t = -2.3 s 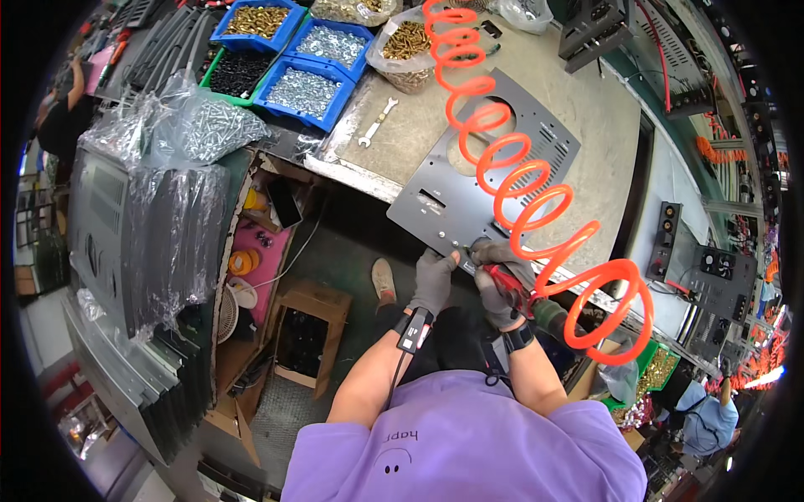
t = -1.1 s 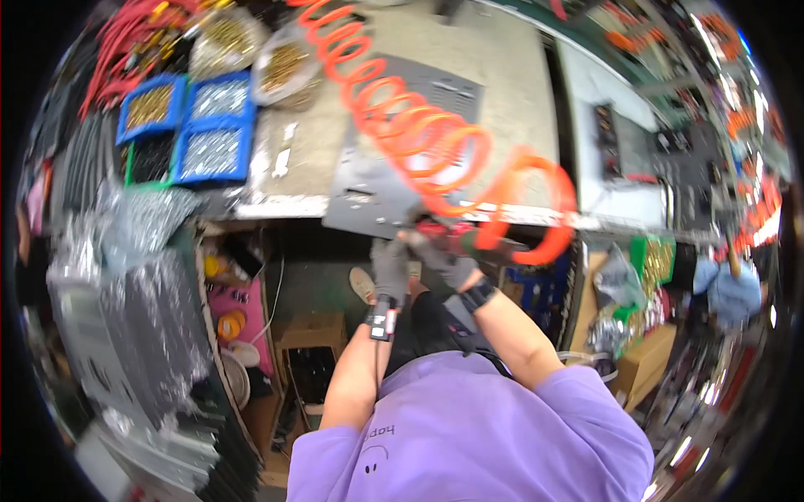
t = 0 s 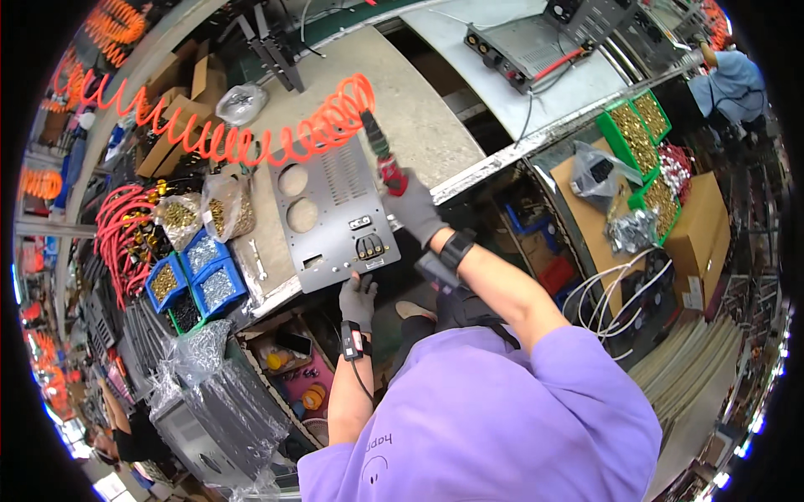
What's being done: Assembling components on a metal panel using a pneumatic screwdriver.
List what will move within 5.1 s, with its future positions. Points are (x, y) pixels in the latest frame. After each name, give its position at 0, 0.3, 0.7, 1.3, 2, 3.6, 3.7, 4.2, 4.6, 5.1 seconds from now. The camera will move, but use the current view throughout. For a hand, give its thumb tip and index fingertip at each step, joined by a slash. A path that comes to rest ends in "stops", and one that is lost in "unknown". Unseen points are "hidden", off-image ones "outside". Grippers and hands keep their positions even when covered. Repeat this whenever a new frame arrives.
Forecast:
gray metal panel: (334, 211) (332, 206) (332, 206) (332, 206) (332, 206) (332, 206) (332, 206) (332, 210) (266, 208) (231, 175)
red pneumatic screwdriver: (389, 169) (410, 140) (397, 145) (397, 145) (397, 145) (405, 142) (404, 141) (409, 141) (402, 72) (332, 27)
yellow-handled hand screwdriver: hidden hidden (624, 199) (616, 201) hidden (340, 313) (342, 311) (337, 288) (206, 256) (157, 149)
left hand: (352, 274)/(356, 270) (359, 280)/(363, 273) (351, 287)/(355, 283) (358, 298)/(361, 295) (371, 333)/(371, 329) (351, 295)/(357, 287) (354, 292)/(360, 286) (352, 279)/(358, 287) (235, 255)/(247, 260) (198, 159)/(212, 160)
right hand: (383, 193)/(396, 179) (408, 158)/(417, 145) (501, 170)/(503, 156) (609, 215)/(613, 219) (618, 214)/(622, 215) (435, 183)/(443, 162) (432, 181)/(443, 159) (416, 161)/(426, 150) (400, 90)/(381, 87) (298, 43)/(286, 22)

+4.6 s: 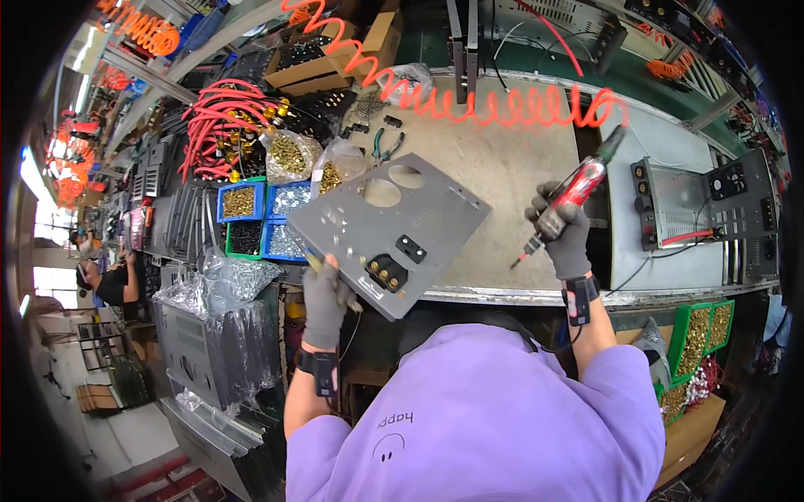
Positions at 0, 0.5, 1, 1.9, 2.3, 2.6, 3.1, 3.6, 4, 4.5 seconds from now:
gray metal panel: (387, 232) (378, 198) (369, 199) (375, 196) (383, 197) stops
red pneumatic screwdriver: (575, 191) (571, 161) (513, 157) (512, 152) (511, 155) (512, 150) (510, 140) (511, 139) (505, 143) (497, 144)
yellow-handled hand screwdriver: (314, 262) (323, 161) (305, 145) (312, 179) (316, 194) (325, 227) (279, 250) (273, 263) (264, 265) (261, 262)
left hand: (334, 255)/(343, 263) (355, 168)/(366, 171) (349, 177)/(363, 177) (364, 175)/(381, 173) (348, 214)/(373, 212) (387, 243)/(399, 229) (376, 248)/(379, 223) (371, 253)/(375, 225) (367, 258)/(376, 225) (365, 259)/(375, 225)
right hand: (564, 209)/(549, 187) (539, 169)/(536, 118) (497, 150)/(493, 129) (504, 150)/(499, 127) (511, 143)/(503, 126) (510, 132)/(504, 118) (506, 113)/(495, 102) (504, 113)/(491, 101) (502, 119)/(493, 102) (496, 123)/(491, 110)

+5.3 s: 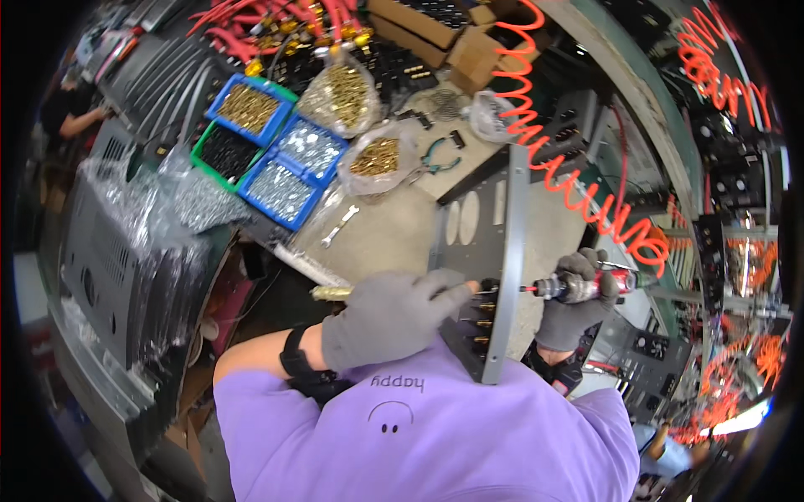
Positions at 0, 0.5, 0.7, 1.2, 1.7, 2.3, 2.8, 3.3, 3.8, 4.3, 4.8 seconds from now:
gray metal panel: (486, 260) (486, 260) (486, 260) (486, 260) (486, 260) (486, 260) (486, 260) (486, 260) (445, 250) (430, 276) (451, 271)
red pneumatic screwdriver: (590, 285) (591, 275) (592, 278) (590, 277) (591, 279) (588, 284) (594, 287) (591, 283) (597, 299) (595, 323) (577, 350)
yellow-handled hand screwdriver: (377, 294) (380, 288) (372, 291) (373, 289) (379, 289) (375, 293) (379, 295) (424, 288) (397, 319) (370, 350) hidden
left hand: (434, 309)/(469, 287) (415, 306)/(449, 286) (421, 305)/(455, 283) (432, 309)/(474, 285) (436, 311)/(475, 286) (435, 312)/(467, 291) (440, 313)/(467, 292) (448, 301)/(454, 276) (452, 266)/(440, 238) (413, 276)/(413, 255) (398, 319)/(391, 326)
right hand: (610, 277)/(605, 256) (596, 271)/(593, 244) (605, 274)/(600, 247) (609, 272)/(604, 250) (610, 275)/(607, 256) (609, 277)/(606, 263) (609, 282)/(607, 267) (605, 281)/(605, 258) (604, 296)/(608, 272) (595, 319)/(602, 295) (568, 344)/(575, 324)

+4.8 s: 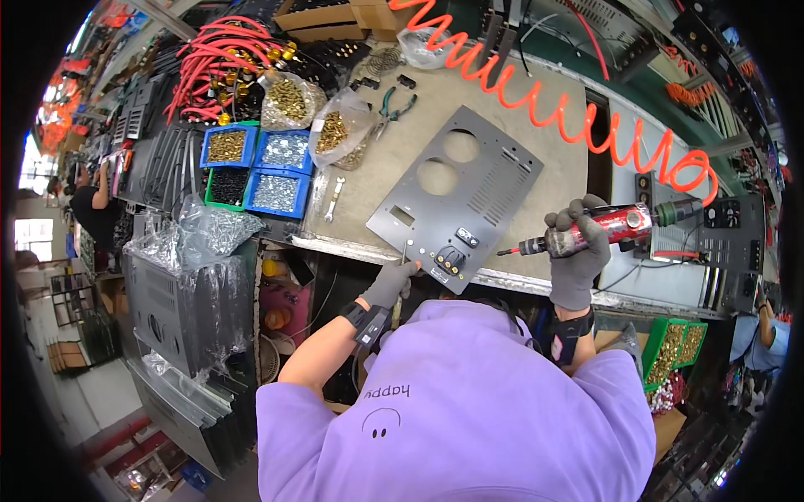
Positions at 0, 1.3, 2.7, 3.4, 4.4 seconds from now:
red pneumatic screwdriver: (603, 227) (579, 266) (547, 274) (561, 271) (570, 249)
yellow-handled hand screwdriver: hidden (401, 238) (337, 195) hidden hidden
left hand: (420, 261)/(418, 272) (438, 250)/(437, 235) (387, 187)/(387, 181) (407, 202)/(408, 197) (407, 205)/(417, 201)
right hand: (586, 222)/(589, 197) (558, 256)/(564, 238) (533, 264)/(544, 248) (554, 253)/(563, 245) (555, 228)/(565, 223)

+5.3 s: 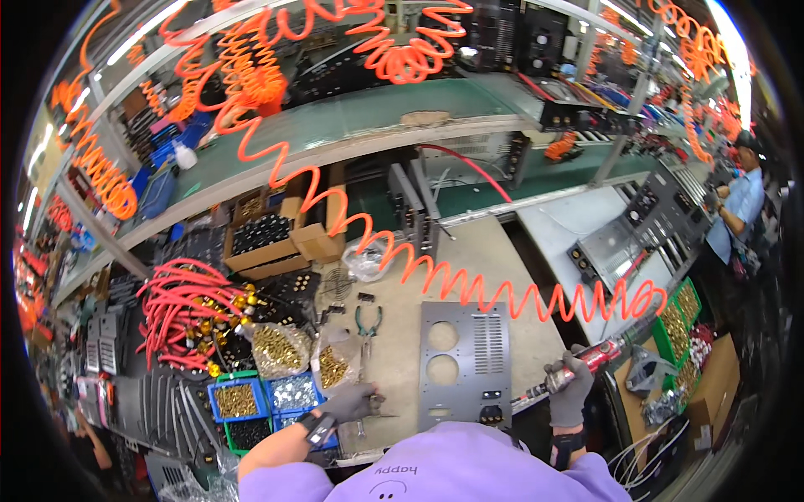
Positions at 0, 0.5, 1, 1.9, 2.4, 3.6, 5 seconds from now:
red pneumatic screwdriver: (580, 366) (595, 362) (622, 359) (637, 384) (536, 333) (439, 355) (529, 367)
left hand: (374, 387)/(379, 392) (267, 351)/(274, 351) (138, 238)/(140, 242) (153, 183)/(150, 187) (254, 259)/(254, 253) (379, 454)/(366, 442) (356, 481)/(359, 483)
right hand: (574, 358)/(576, 347) (584, 360)/(585, 348) (612, 351)/(607, 349) (648, 370)/(642, 369) (513, 337)/(526, 318) (433, 392)/(422, 369) (511, 388)/(504, 362)

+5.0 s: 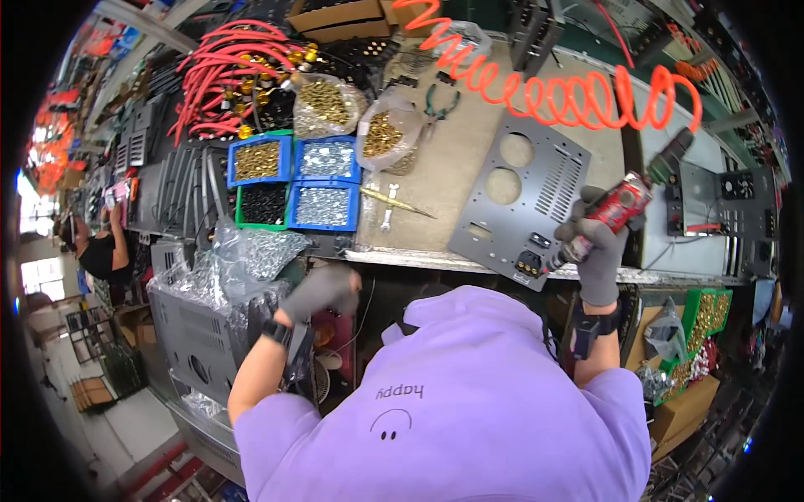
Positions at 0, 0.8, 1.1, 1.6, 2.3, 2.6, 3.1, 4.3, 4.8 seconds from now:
red pneumatic screwdriver: (613, 211) (664, 278) (671, 302) (666, 300) (657, 269) (661, 279) (660, 290) (648, 261) (639, 256)
small brass screw: hidden hidden hidden hidden hidden hidden hidden (456, 167) (503, 192)
left hand: (356, 284)/(358, 289) (379, 141)/(380, 135) (385, 151)/(384, 143) (385, 146)/(381, 138) (263, 176)/(248, 167) (275, 163)/(272, 148) (280, 170)/(275, 151) (453, 160)/(463, 173) (489, 177)/(503, 188)
right hand: (586, 224)/(585, 192) (643, 270)/(662, 235) (648, 291)/(672, 260) (650, 289)/(669, 259) (632, 255)/(650, 223) (635, 264)/(656, 235) (639, 274)/(662, 251) (629, 240)/(654, 205) (616, 235)/(634, 208)

